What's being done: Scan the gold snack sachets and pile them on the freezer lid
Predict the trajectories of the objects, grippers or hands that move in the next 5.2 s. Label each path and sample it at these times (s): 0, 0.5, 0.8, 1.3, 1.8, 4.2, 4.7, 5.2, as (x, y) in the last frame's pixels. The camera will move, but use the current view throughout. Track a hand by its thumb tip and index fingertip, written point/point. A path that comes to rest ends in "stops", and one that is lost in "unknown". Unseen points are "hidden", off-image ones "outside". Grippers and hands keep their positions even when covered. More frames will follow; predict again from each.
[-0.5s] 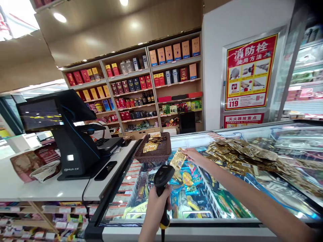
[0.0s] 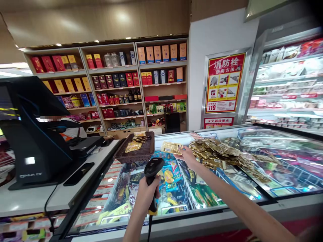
black handheld barcode scanner: (152, 174) (155, 174) (156, 172) (153, 175) (152, 177) hidden hidden (151, 191)
gold snack sachet: (172, 148) (170, 148) (170, 149) (179, 150) hidden hidden hidden hidden
gold snack sachet: hidden hidden hidden hidden hidden (149, 154) (157, 156) (165, 158)
right hand: (176, 148)/(180, 149) (175, 148)/(179, 150) (175, 148)/(179, 151) (185, 147)/(187, 148) (182, 160)/(182, 162) (148, 146)/(150, 149) unknown

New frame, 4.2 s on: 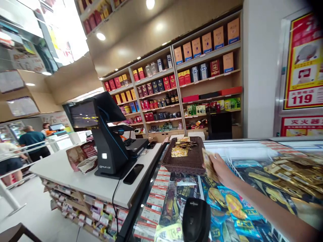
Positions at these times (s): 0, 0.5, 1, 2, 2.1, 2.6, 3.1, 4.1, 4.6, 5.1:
black handheld barcode scanner: hidden hidden (235, 236) (241, 212) (240, 211) (244, 217) (232, 216) hidden hidden hidden
gold snack sachet: (208, 165) (223, 171) (243, 178) (248, 167) (248, 168) (265, 182) hidden hidden hidden hidden
gold snack sachet: hidden hidden hidden hidden hidden hidden hidden (180, 149) (180, 150) (197, 158)

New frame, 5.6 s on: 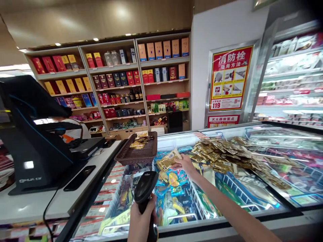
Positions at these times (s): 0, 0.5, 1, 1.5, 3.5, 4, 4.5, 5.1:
black handheld barcode scanner: (145, 194) (154, 195) (162, 189) (165, 189) hidden hidden (138, 191) (144, 195)
gold snack sachet: hidden hidden hidden hidden (136, 148) (138, 144) (145, 152) (160, 149)
left hand: (158, 194)/(156, 199) (167, 198)/(162, 201) (173, 195)/(169, 197) (175, 196)/(172, 197) unknown
right hand: (173, 158)/(177, 158) (175, 161)/(179, 160) (177, 160)/(177, 158) (178, 161)/(177, 156) (135, 153)/(138, 142) (141, 148)/(141, 147) (148, 147)/(150, 147) (164, 152)/(167, 148)

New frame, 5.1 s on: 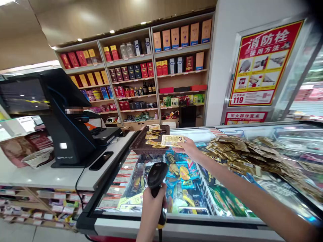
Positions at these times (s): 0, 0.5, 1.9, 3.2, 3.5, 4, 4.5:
black handheld barcode scanner: (156, 181) (172, 175) (171, 177) (153, 181) (155, 178) (154, 179) (144, 187)
gold snack sachet: (173, 141) (187, 145) (193, 153) hidden hidden hidden hidden
gold snack sachet: hidden (162, 144) (162, 144) (154, 145) (154, 145) (153, 138) (171, 130)
left hand: (167, 182)/(164, 187) (184, 179)/(180, 182) (183, 180)/(178, 186) (162, 182)/(160, 187) (163, 178)/(162, 183) (162, 180)/(161, 185) (157, 188)/(156, 193)
right hand: (177, 144)/(180, 140) (190, 149)/(196, 148) (200, 150)/(201, 149) (160, 149)/(159, 147) (160, 149)/(160, 144) (160, 142)/(161, 145) (179, 129)/(178, 130)

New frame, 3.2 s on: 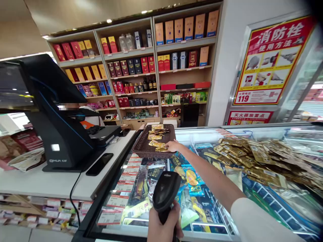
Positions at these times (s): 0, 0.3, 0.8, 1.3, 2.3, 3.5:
black handheld barcode scanner: (166, 197) (168, 192) (165, 193) (156, 208) (180, 209) (192, 177)
gold snack sachet: (162, 149) (161, 148) (161, 140) (187, 133) (197, 162) (217, 150)
left hand: (178, 200)/(174, 204) (179, 194)/(176, 198) (177, 195)/(174, 200) (175, 212)/(171, 215) (199, 215)/(192, 217) (205, 185)/(200, 190)
right hand: (165, 151)/(164, 149) (166, 151)/(165, 145) (166, 143)/(167, 147) (190, 130)/(188, 131) (197, 160)/(196, 161) (208, 146)/(208, 149)

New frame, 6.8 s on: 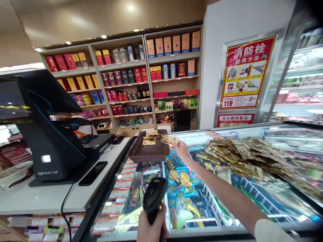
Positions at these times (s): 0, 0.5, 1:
black handheld barcode scanner: (154, 200) (181, 183) (178, 179)
gold snack sachet: (169, 140) (188, 150) (188, 154)
left hand: (167, 202)/(164, 209) (192, 188)/(188, 190) (189, 187)/(184, 190)
right hand: (172, 142)/(174, 144) (187, 153)/(191, 156) (187, 155)/(192, 159)

